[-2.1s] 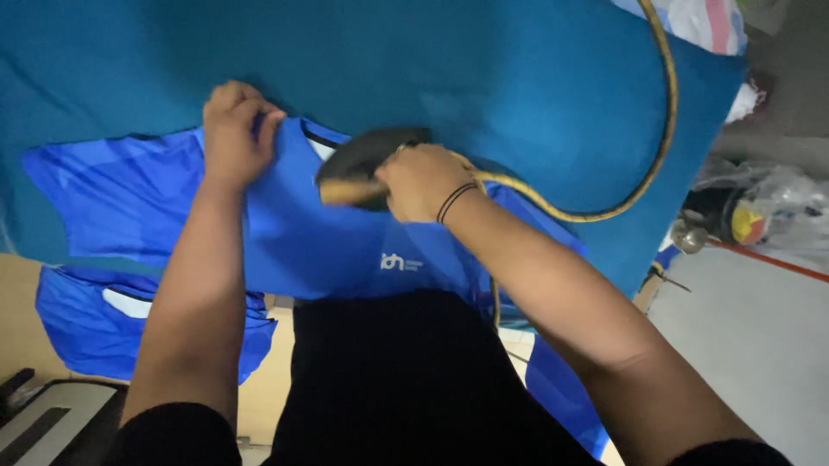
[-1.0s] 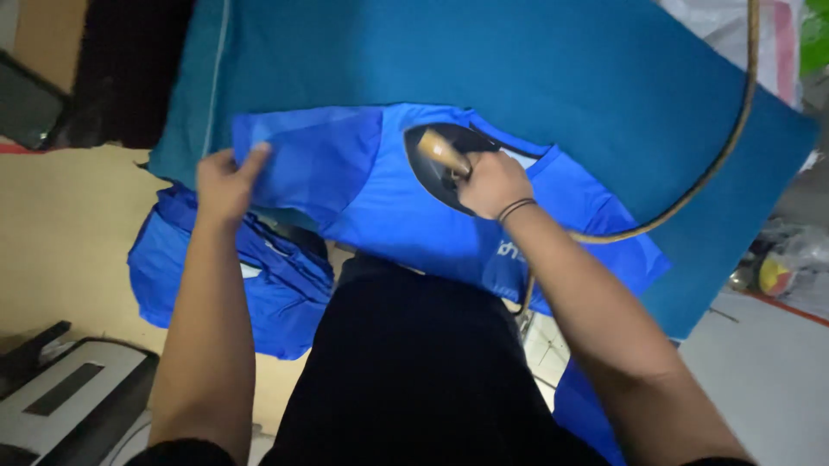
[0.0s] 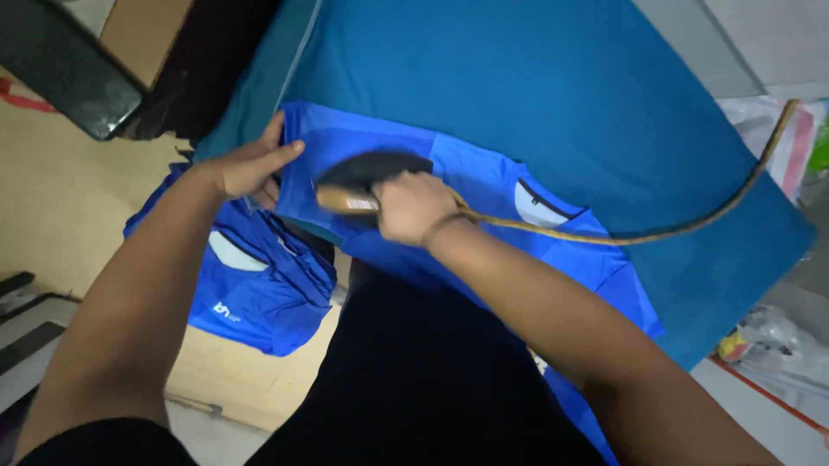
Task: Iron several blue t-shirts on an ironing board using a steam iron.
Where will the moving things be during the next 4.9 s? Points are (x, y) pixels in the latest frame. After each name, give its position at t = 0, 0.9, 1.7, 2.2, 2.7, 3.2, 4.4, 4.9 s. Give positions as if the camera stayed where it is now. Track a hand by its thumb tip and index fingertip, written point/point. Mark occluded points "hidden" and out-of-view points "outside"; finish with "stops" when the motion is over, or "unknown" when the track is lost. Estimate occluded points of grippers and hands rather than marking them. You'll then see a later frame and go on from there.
steam iron with wooden handle: (373, 189) (331, 129) (487, 168) (477, 171) (534, 250) (602, 270) (705, 348) (705, 348)
blue t-shirt with white print: (473, 201) (459, 220) (459, 220) (459, 220) (459, 220) (459, 220) (535, 205) (581, 151)
left hand: (304, 149)/(273, 112) (299, 193)/(253, 171) (277, 208)/(286, 102) (277, 203)/(289, 95) (283, 193)/(297, 87) (280, 191)/(296, 78) outside outside
right hand: (390, 208)/(384, 202) (344, 144)/(347, 136) (495, 190)/(497, 184) (487, 186)/(497, 183) (550, 272)/(552, 260) (623, 282)/(630, 274) (781, 225)/(790, 220) (803, 193)/(762, 224)

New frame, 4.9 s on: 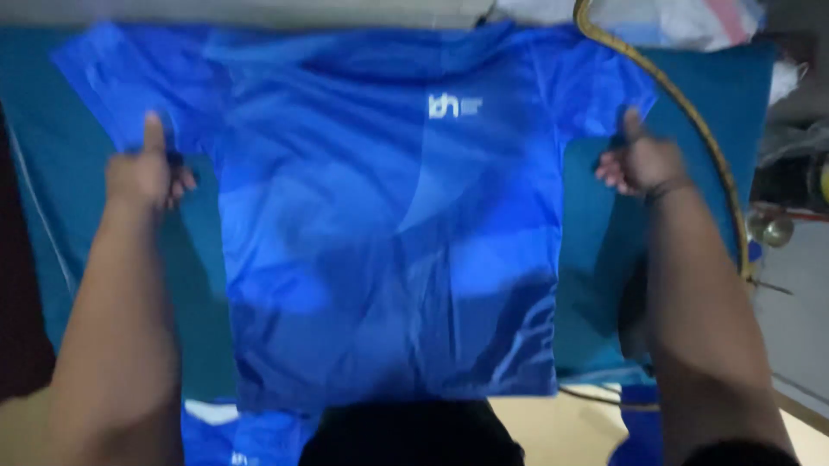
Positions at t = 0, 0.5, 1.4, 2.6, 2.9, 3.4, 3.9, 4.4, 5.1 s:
steam iron with wooden handle: (635, 311) (635, 311) (635, 311) (553, 353) (591, 356) (611, 242) (590, 233) (558, 354) (317, 276)
blue t-shirt with white print: (389, 214) (384, 187) (386, 230) (485, 240) (485, 240) (468, 264) (436, 210) stops
left hand: (162, 127)/(179, 171) (118, 107)/(132, 127) (225, 391)/(218, 357) (476, 292)/(490, 274) (617, 206)/(647, 210) (624, 169)/(633, 158) (593, 416)/(627, 370) (436, 382)/(426, 365) (313, 369)/(276, 353)
right hand: (616, 122)/(606, 170) (645, 65)/(632, 78) (549, 377)/(543, 356) (573, 389)/(594, 359) (594, 383)/(605, 371) (621, 265)/(628, 262) (607, 252)/(622, 249) (572, 384)/(567, 371) (325, 292)/(334, 280)

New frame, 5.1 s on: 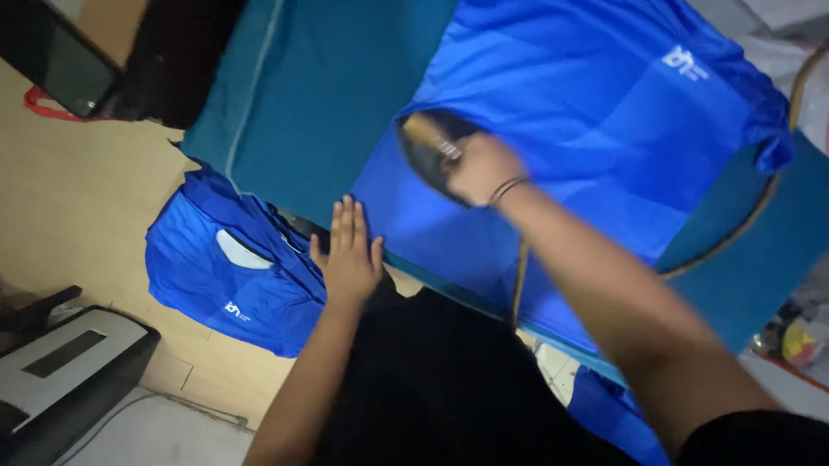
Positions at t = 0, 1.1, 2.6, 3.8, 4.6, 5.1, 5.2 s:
steam iron with wooden handle: (440, 151) (435, 80) (740, 379) (740, 379) (711, 356) (639, 318) (632, 312)
blue t-shirt with white print: (563, 162) (563, 162) (544, 184) (560, 180) (560, 198) (563, 211) (567, 211)
left hand: (378, 238)/(355, 203) (386, 253)/(359, 206) (343, 253)/(350, 241) (416, 194)/(417, 173) (409, 160)/(400, 147) (413, 164)/(402, 159) (411, 167)/(403, 162)
right hand: (448, 168)/(454, 164) (448, 95)/(461, 90) (613, 389)/(614, 374) (644, 323)/(657, 318) (723, 377)/(737, 375) (653, 342)/(661, 328) (653, 341)/(660, 332)

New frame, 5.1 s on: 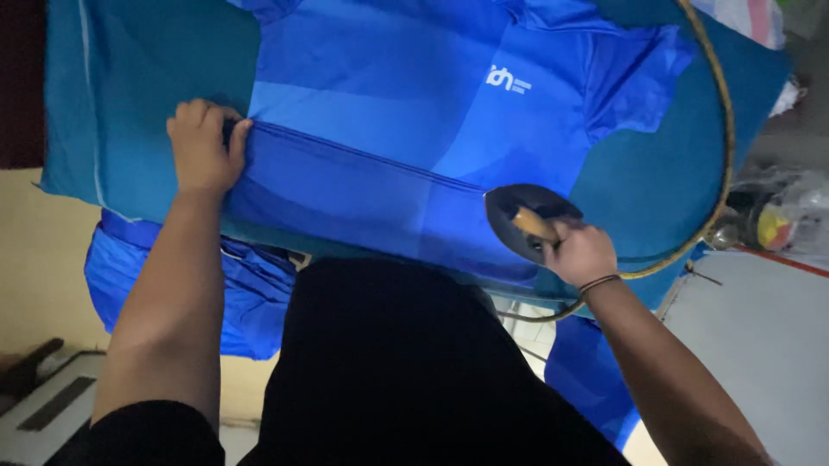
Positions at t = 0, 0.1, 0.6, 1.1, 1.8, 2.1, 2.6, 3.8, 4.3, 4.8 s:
steam iron with wooden handle: (534, 225) (529, 223) (455, 203) (362, 169) (498, 226) (582, 217) (598, 219) stops
blue t-shirt with white print: (414, 136) (417, 134) (416, 117) (442, 105) (442, 105) (442, 105) (502, 102) outside (488, 60) (443, 84)
left hand: (244, 125)/(231, 123) (244, 129)/(232, 126) (239, 134)/(229, 127) (273, 216)/(276, 123) (295, 197)/(290, 102) (474, 195)/(482, 166) (571, 210)/(583, 199) unknown
right hand: (541, 242)/(546, 226) (542, 241)/(547, 230) (466, 217)/(468, 208) (366, 180)/(367, 172) (506, 242)/(513, 232) (624, 240)/(672, 220) (586, 324)/(585, 317) outside unknown

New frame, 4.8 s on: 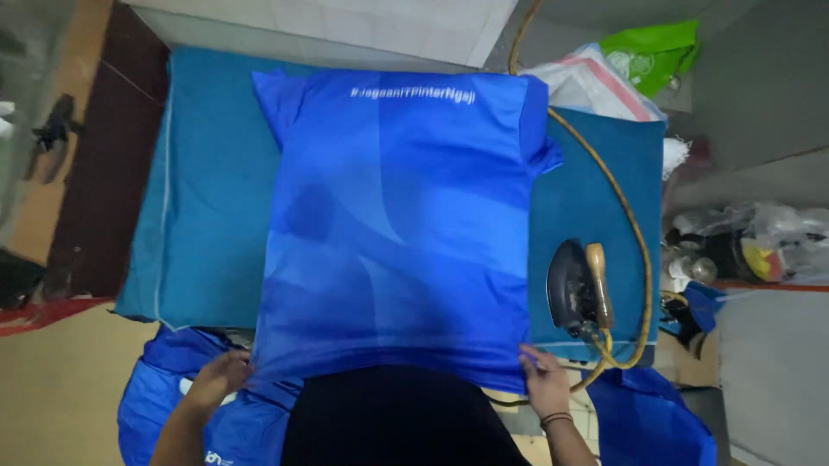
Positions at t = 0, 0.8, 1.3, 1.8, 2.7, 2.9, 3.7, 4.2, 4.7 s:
steam iron with wooden handle: (579, 289) (579, 289) (579, 289) (589, 301) (625, 301) (625, 301) (625, 301) (625, 301) (629, 317)
blue t-shirt with white print: (399, 220) (390, 247) (383, 291) (375, 304) (374, 294) (377, 303) (396, 306) (384, 313) (384, 313)
left hand: (245, 365)/(249, 352) (279, 290)/(265, 280) (253, 358)/(248, 358) (236, 292)/(228, 290) (183, 290)/(139, 282) (248, 287)/(223, 269) (362, 234)/(348, 220) (506, 284)/(516, 248) (522, 269)/(519, 254)
right hand: (526, 357)/(529, 347) (510, 303)/(514, 299) (504, 373)/(504, 378) (603, 310)/(625, 312) (562, 323)/(562, 312) (541, 318)/(561, 307) (450, 247)/(464, 236) (572, 328)/(591, 302) (655, 335)/(664, 303)

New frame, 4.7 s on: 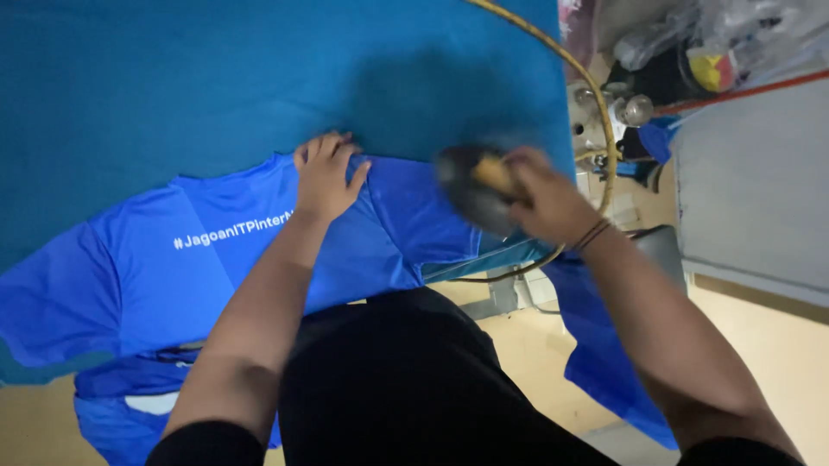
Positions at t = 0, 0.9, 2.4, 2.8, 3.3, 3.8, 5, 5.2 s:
steam iron with wooden handle: (486, 188) (473, 219) (226, 213) (169, 203) (123, 280) (56, 339) (314, 219) (408, 218)
blue t-shirt with white print: (246, 265) (241, 272) (215, 273) (215, 273) (198, 287) (197, 293) (182, 258) (182, 258)
left hand: (366, 166)/(358, 149) (377, 159)/(363, 154) (69, 253)/(45, 244) outside (39, 374)/(32, 383) (64, 377)/(18, 388) (46, 296)/outside (44, 294)/outside
right hand: (505, 202)/(508, 163) (480, 240)/(485, 231) (215, 225)/(223, 217) (150, 220)/(157, 211) (96, 290)/(106, 283) (18, 358)/(33, 347) (297, 223)/(316, 211) (404, 221)/(423, 211)

